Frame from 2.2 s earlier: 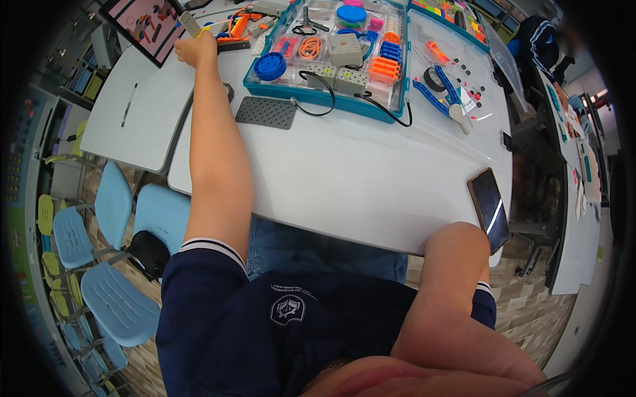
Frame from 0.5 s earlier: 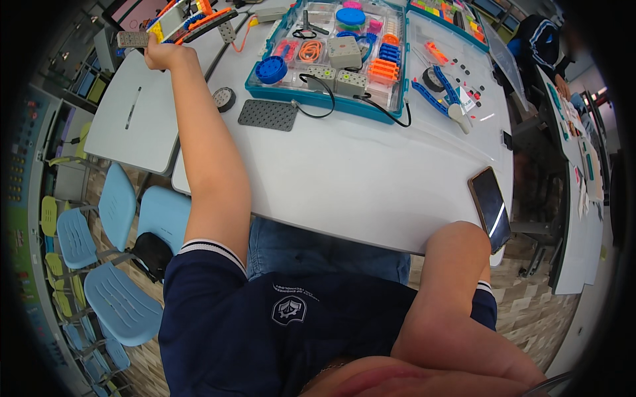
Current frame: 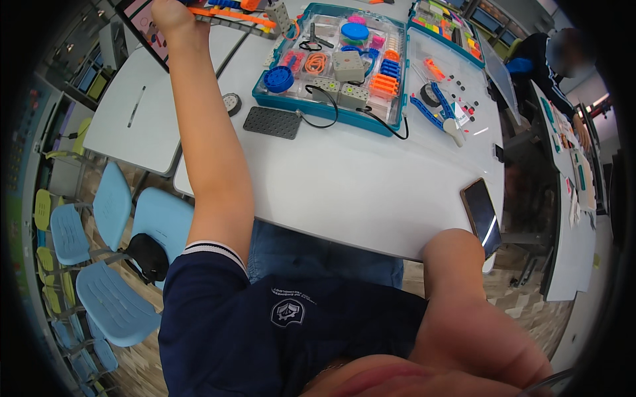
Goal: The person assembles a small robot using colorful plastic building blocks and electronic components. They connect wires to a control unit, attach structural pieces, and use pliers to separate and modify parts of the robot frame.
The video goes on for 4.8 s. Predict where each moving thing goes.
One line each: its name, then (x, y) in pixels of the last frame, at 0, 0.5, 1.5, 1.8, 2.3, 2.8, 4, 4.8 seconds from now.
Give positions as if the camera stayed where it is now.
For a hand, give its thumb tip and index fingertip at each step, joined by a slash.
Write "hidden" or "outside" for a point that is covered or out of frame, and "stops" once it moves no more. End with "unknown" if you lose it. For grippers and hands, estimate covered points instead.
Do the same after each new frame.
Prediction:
colorful building-block robot: (227, 10) (263, 10) (342, 29) (341, 29) hidden hidden (362, 17) (291, 136)
gray control box with orange switch: (279, 16) (312, 28) (337, 28) (343, 29) (327, 34) (320, 30) (356, 39) (426, 152)
left hand: outside outside outside outside outside outside outside (236, 119)/(246, 112)

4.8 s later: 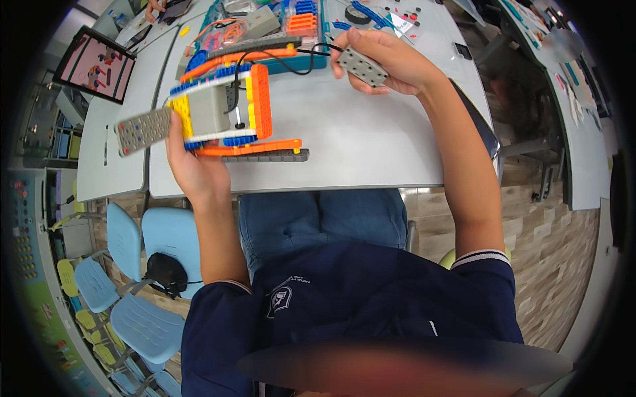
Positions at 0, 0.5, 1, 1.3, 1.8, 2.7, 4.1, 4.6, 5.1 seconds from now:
colorful building-block robot: (221, 107) (237, 123) (261, 125) (277, 128) (283, 125) stops
gray control box with orange switch: (363, 66) (349, 67) (356, 82) (360, 74) (370, 71) (370, 38) (312, 35) (305, 40) (284, 42)
left hand: (170, 115)/(179, 105) (191, 139)/(200, 127) (216, 133)/(214, 119) (236, 132)/(229, 114) (242, 121)/(231, 107) outside unknown
right hand: (345, 29)/(335, 59) (328, 41)/(316, 56) (325, 60)/(329, 69) (324, 51)/(331, 60) (325, 47)/(332, 61) (371, 14)/(357, 10) (305, 40)/(306, 31) (294, 43)/(304, 34) (283, 28)/(291, 32)

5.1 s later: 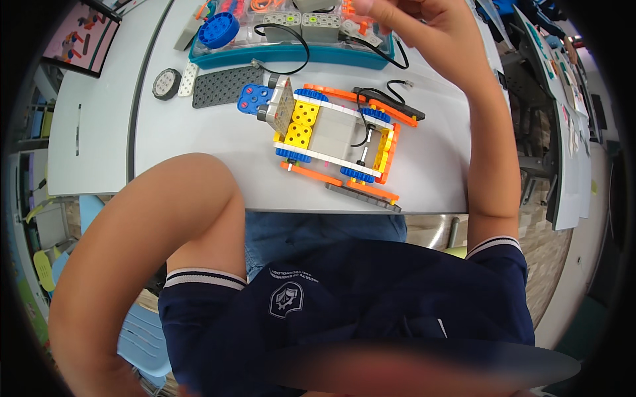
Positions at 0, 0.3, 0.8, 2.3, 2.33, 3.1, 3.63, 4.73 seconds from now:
left hand: outside outside outside outside outside outside/(388, 394) outside/(384, 387) outside/(383, 381)
right hand: (361, 12)/(366, 20) (364, 105)/(362, 94) (373, 129)/(371, 125) (408, 99)/(403, 101) (409, 100)/(406, 101) (417, 94)/(411, 90) (416, 84)/(420, 88) (295, 115)/(280, 70)

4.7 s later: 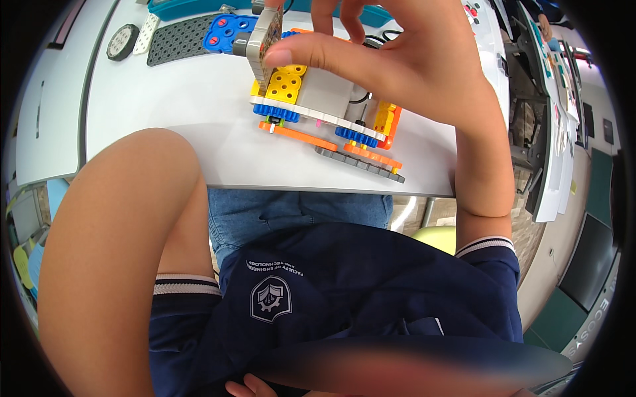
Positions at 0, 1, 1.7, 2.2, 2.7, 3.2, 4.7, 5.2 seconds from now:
colorful building-block robot: (323, 97) (317, 111) (322, 117) (325, 116) (332, 109) (334, 105) (344, 106) (348, 108)
left hand: outside outside/(378, 391) outside/(378, 384) (356, 395)/(374, 376) (361, 359)/(369, 333) (274, 9)/outside (290, 29)/(282, 31) (291, 27)/(284, 34)
right hand: (268, 60)/outside (254, 73)/(263, 10) (257, 71)/(258, 6) (252, 79)/(275, 11) (255, 34)/(265, 57) (277, 27)/(279, 41) (281, 36)/(294, 56) (285, 40)/(286, 50)

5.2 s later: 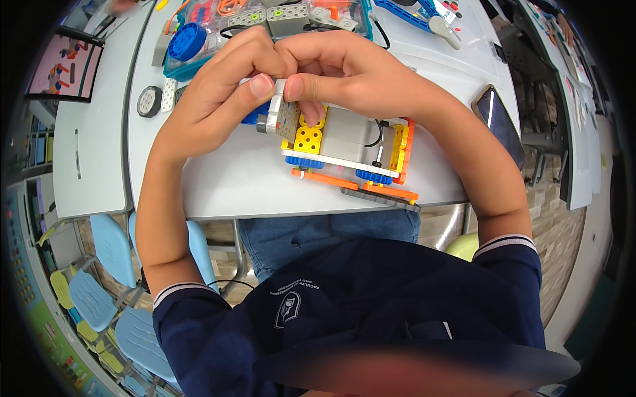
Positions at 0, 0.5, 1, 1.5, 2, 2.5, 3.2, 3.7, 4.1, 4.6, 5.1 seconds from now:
colorful building-block robot: (343, 138) (343, 140) (339, 139) (338, 139) (338, 141) (338, 141) (338, 141) (337, 140) (332, 146) (339, 144) (346, 136)
right hand: (274, 96)/(280, 100) (273, 96)/(283, 104) (278, 95)/(293, 103) (280, 103)/(292, 103) (283, 101)/(294, 109) (284, 100)/(293, 107) (283, 103)/(292, 107) (285, 102)/(291, 109) (285, 102)/(291, 105) (288, 100)/(290, 103) (283, 96)/(292, 103)

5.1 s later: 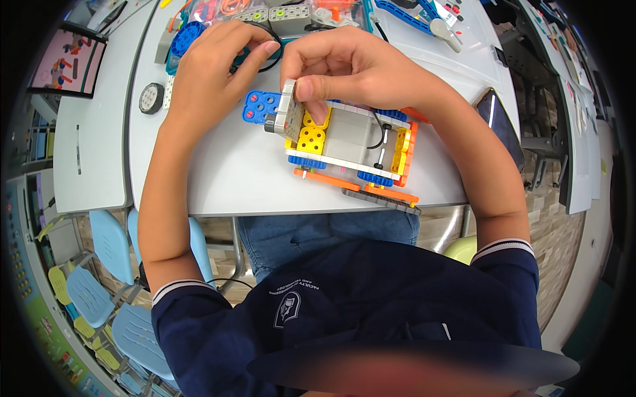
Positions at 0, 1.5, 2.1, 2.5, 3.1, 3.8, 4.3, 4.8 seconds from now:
left hand: (272, 50)/(262, 43) (261, 39)/(259, 24) (265, 41)/(261, 28) (266, 56)/(266, 42) (296, 120)/(279, 92) (285, 110)/(266, 85) (283, 118)/(268, 83) (282, 117)/(268, 81)
right hand: (285, 94)/(293, 102) (289, 99)/(287, 102) (289, 98)/(285, 100) (289, 99)/(286, 100) (286, 101)/(284, 90) (283, 111)/(269, 81) stops

